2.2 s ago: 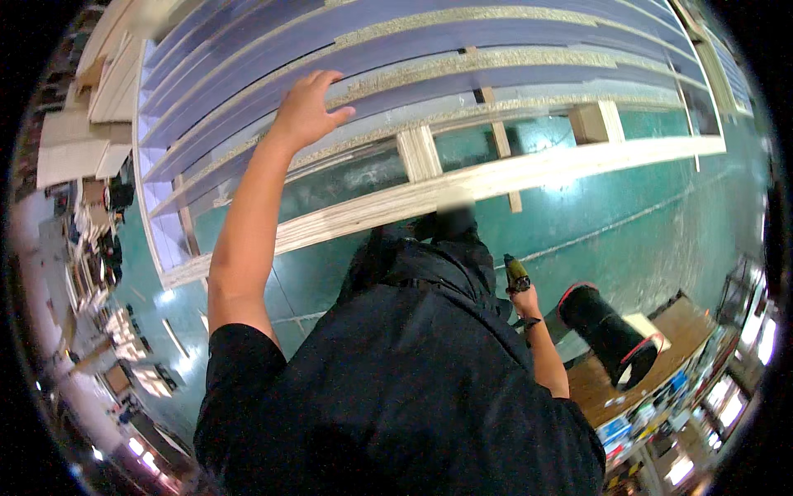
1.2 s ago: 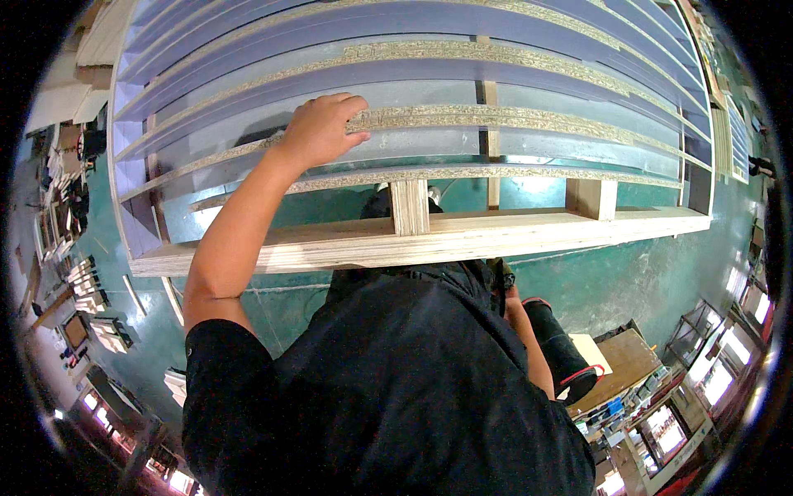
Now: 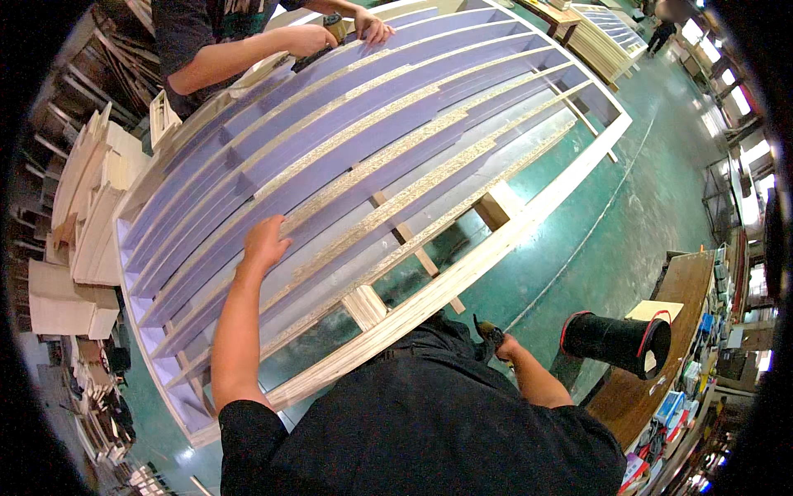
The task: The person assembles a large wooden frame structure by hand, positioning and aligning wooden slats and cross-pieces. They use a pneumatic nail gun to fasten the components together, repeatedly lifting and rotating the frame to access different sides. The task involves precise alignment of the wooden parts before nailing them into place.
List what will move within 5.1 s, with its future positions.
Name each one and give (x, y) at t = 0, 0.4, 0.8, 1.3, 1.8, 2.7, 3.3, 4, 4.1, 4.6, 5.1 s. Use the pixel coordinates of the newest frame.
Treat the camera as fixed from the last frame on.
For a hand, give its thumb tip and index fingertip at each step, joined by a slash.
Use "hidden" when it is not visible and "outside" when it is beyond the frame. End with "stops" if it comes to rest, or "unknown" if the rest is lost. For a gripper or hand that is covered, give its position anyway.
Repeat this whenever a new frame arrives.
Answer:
yellow pneumatic nail gun: (491, 337) (497, 344) (505, 349) (520, 359) (530, 339) (530, 347) (524, 350) (519, 353) (522, 354) (524, 359) (593, 384)
left hand: (288, 240)/(280, 220) (293, 238)/(284, 220) (313, 232)/(312, 227) (395, 278)/(385, 275) (427, 283)/(413, 285) (422, 287)/(410, 288) (421, 288)/(410, 288) (420, 288)/(408, 288) (422, 288)/(409, 288) (420, 288)/(410, 286) (524, 291)/(521, 289)
right hand: (485, 344)/(484, 336) (490, 355)/(490, 342) (501, 361)/(509, 359) (518, 366)/(520, 373) (522, 346)/(526, 351) (515, 350)/(520, 352) (509, 358)/(512, 357) (509, 361)/(512, 361) (513, 364)/(516, 364) (517, 369)/(521, 370) (586, 389)/(581, 392)

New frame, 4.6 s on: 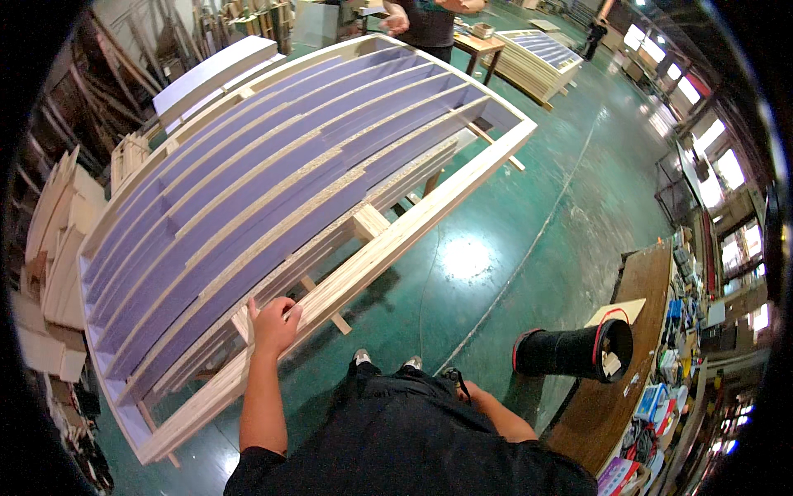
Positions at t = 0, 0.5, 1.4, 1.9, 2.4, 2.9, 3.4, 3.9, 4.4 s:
yellow pneumatic nail gun: (456, 382) (544, 396) (616, 353) (589, 343) hidden hidden hidden hidden hidden
large wooden frame with purple slats: (270, 180) (270, 180) (270, 180) (270, 180) (270, 180) (270, 180) (270, 180) (270, 180) (84, 302)
left hand: (298, 308)/(292, 309) (409, 306)/(407, 305) (456, 372)/(447, 373) (441, 414)/(429, 415) (383, 471)/(385, 473) (273, 485)/(278, 485) outside (115, 429)/(118, 430) (100, 361)/(101, 358)
right hand: (450, 392)/(456, 393) (536, 402)/(531, 406) (610, 365)/(612, 361) (589, 350)/(590, 351) (479, 378)/(473, 367) (246, 447)/(240, 442) (126, 434)/(119, 425) (122, 421)/(114, 408) (113, 394)/(107, 381)

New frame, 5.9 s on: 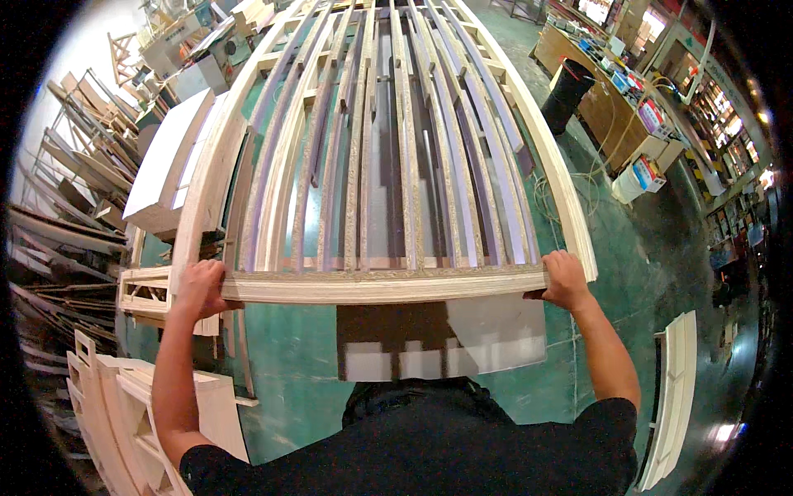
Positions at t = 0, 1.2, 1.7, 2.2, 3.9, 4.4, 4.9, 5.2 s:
large wooden frame with purple slats: (384, 124) (245, 114) (309, 65) (421, 36) (553, 112) (533, 115) (489, 128) (454, 133)
right hand: (529, 298)/(545, 263) (438, 314)/(454, 280) (365, 316)/(403, 209) (444, 246)/(518, 134) unknown

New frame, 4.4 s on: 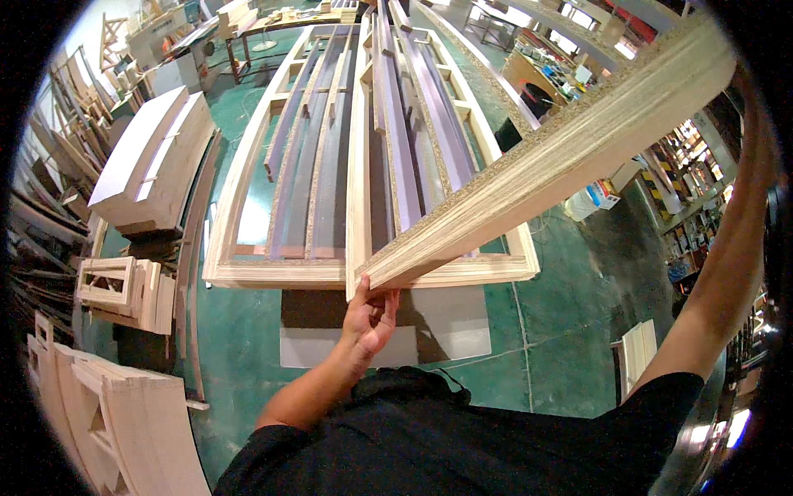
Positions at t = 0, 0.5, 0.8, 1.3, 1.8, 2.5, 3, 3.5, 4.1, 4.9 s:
large wooden frame with purple slats: (477, 112) (444, 114) (424, 124) (403, 133) (387, 144) (380, 147) (384, 144) (377, 154) (387, 152) (377, 159)
left hand: (363, 277)/(380, 277) (277, 274)/(293, 277) (246, 277)/(257, 278) (237, 279)/(246, 280) (235, 281)/(241, 282) (233, 284)/(237, 285) (236, 283)/(241, 285) (225, 282)/(230, 283) (220, 278)/(225, 280) (225, 282)/(228, 289)

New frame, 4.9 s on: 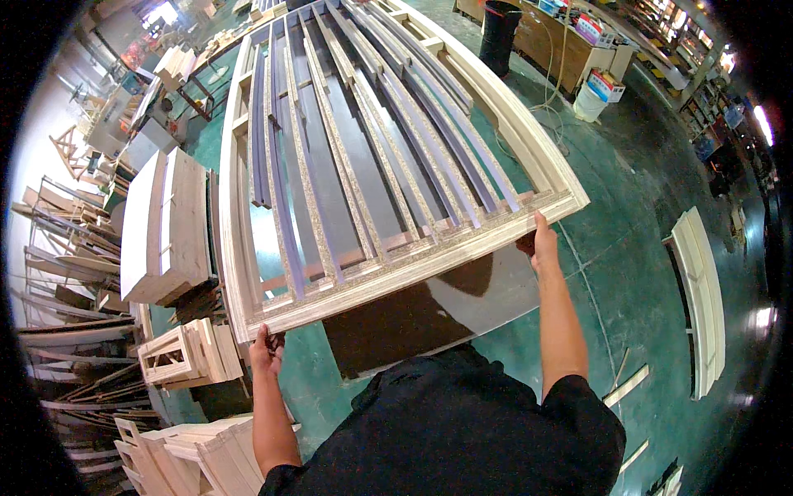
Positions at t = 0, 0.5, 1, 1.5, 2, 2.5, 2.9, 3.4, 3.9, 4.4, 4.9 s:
large wooden frame with purple slats: (359, 143) (359, 145) (341, 141) (348, 126) (346, 131) (348, 134) (349, 136) (324, 54) stops
left hand: (262, 326)/(268, 330) (263, 325)/(269, 328) (243, 332)/(249, 324) (227, 347)/(238, 320) (247, 355)/(246, 349) (252, 351)/(254, 342) (245, 351)/(248, 343) (310, 340)/(317, 340) (596, 187)/(609, 186) (599, 119)/(601, 126) (484, 129)/(485, 133)
right hand: (539, 211)/(527, 218) (537, 213)/(525, 220) (560, 207)/(549, 202) (603, 200)/(584, 191) (595, 208)/(578, 203) (598, 212)/(579, 209) (589, 207)/(576, 203) (596, 229)/(590, 232) (607, 186)/(601, 177) (649, 243)/(648, 244) outside

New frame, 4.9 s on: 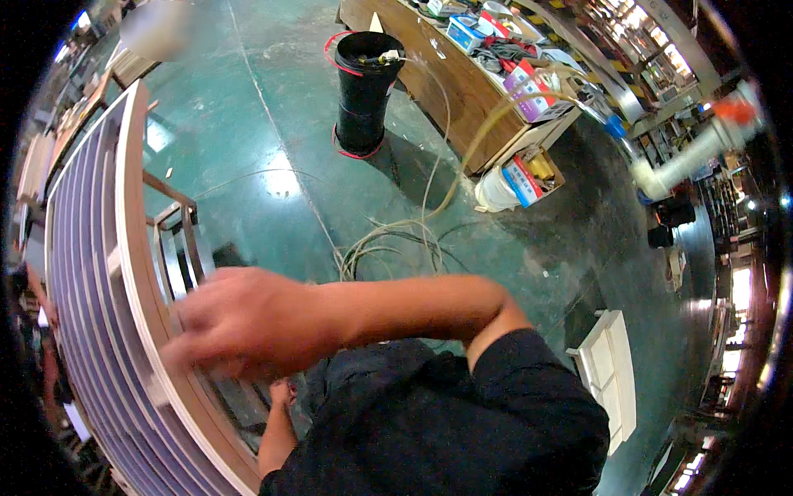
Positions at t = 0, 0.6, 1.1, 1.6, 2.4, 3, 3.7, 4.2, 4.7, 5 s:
yellow pneumatic nail gun: (370, 58) (370, 58) (373, 88) (370, 53) (142, 231) (104, 375) (130, 392) (144, 399) stops
left hand: (287, 372)/(290, 377) (218, 170)/(223, 174) (278, 242)/(283, 250) (278, 212)/(284, 217) (187, 371)/(164, 384) (199, 400)/(159, 386) (194, 398)/(159, 394) (195, 396)/(160, 392) stops
right hand: (220, 371)/(193, 356) (235, 81)/(221, 76) (375, 89)/(377, 81) (364, 59)/(368, 60) (161, 218)/(158, 224) (107, 344)/(108, 361) (131, 364)/(135, 379) (142, 374)/(150, 388) stops

